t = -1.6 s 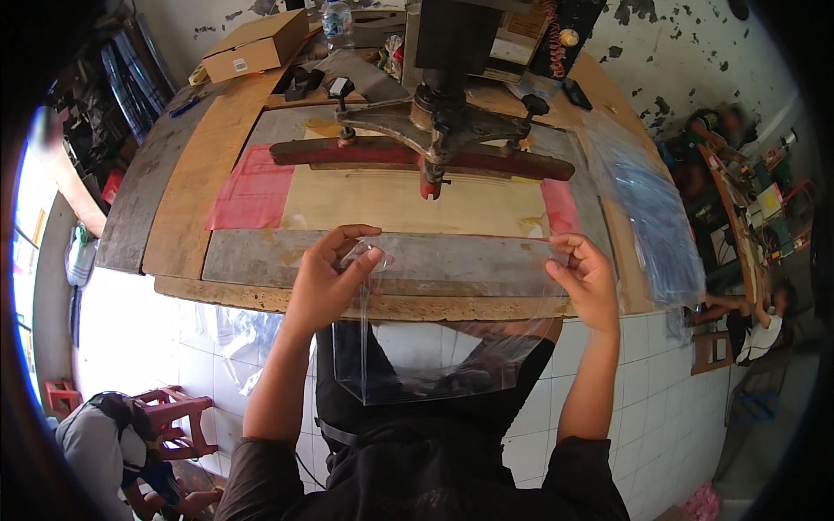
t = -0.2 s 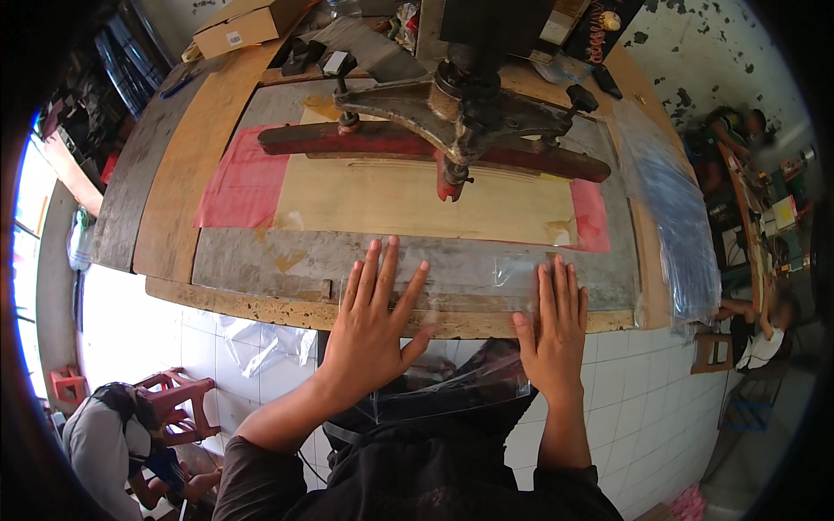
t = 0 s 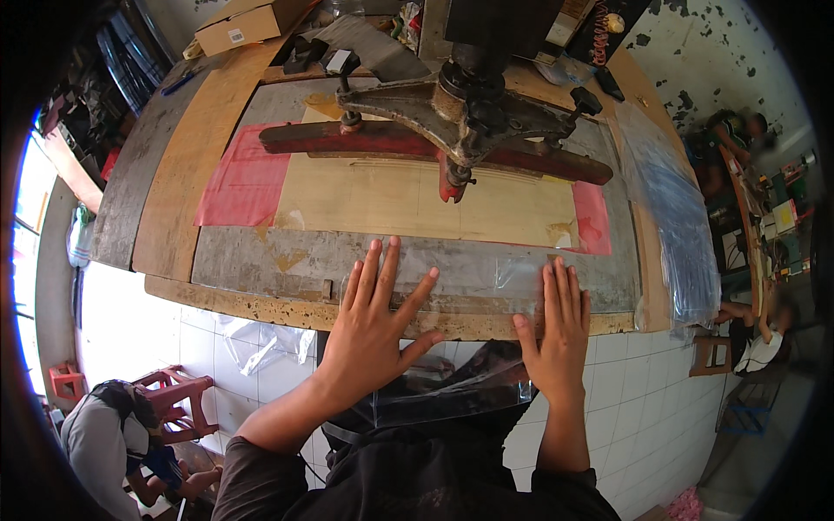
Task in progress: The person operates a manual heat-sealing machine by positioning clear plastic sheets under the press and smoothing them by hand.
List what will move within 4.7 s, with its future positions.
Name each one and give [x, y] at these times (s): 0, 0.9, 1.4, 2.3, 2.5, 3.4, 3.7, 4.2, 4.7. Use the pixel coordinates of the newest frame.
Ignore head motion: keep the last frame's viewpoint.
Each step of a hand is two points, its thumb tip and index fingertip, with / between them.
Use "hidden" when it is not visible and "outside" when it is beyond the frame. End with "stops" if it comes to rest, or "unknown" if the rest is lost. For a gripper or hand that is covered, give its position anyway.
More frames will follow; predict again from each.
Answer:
clear folded plastic sheet: [456, 335] [447, 334] [452, 332] [457, 332] [454, 331] [445, 322] [444, 329] [235, 350] [267, 342]
left hand: [434, 334]/[430, 268] [444, 334]/[437, 270] [444, 337]/[435, 269] [441, 338]/[435, 269] [442, 338]/[435, 269] [342, 354]/[324, 337] [356, 359]/[359, 342] [147, 383]/[151, 380] [234, 372]/[232, 370]

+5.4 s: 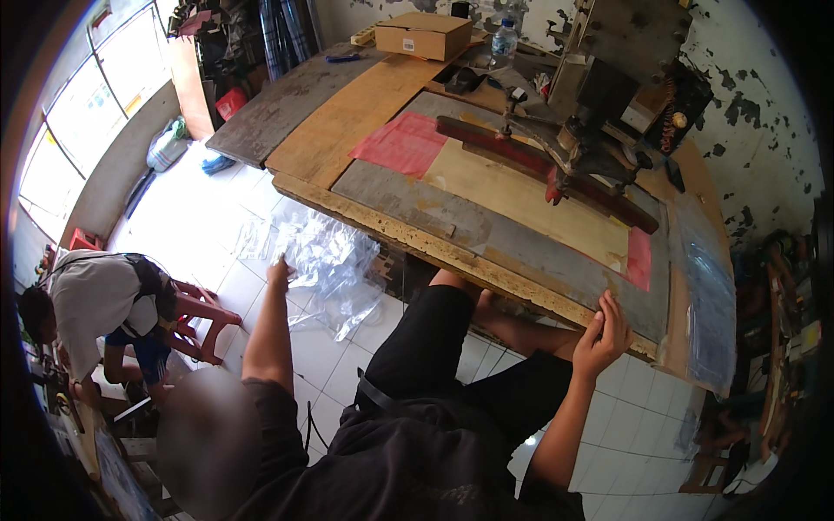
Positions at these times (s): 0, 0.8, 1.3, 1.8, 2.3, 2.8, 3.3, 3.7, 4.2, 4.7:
left hand: [284, 250]/[285, 261] [303, 182]/[315, 186] [536, 293]/[548, 258] [519, 273]/[534, 236] [538, 251]/[547, 226] [541, 251]/[557, 234] [533, 261]/[552, 251] [533, 266]/[549, 255] stops
right hand: [604, 312]/[604, 299] [607, 320]/[606, 309] [578, 304]/[584, 303] [520, 271]/[535, 263] [534, 268]/[535, 247] [525, 271]/[526, 255] [523, 278]/[530, 270] [523, 283]/[528, 273] [525, 284]/[534, 274] [526, 283]/[535, 274]

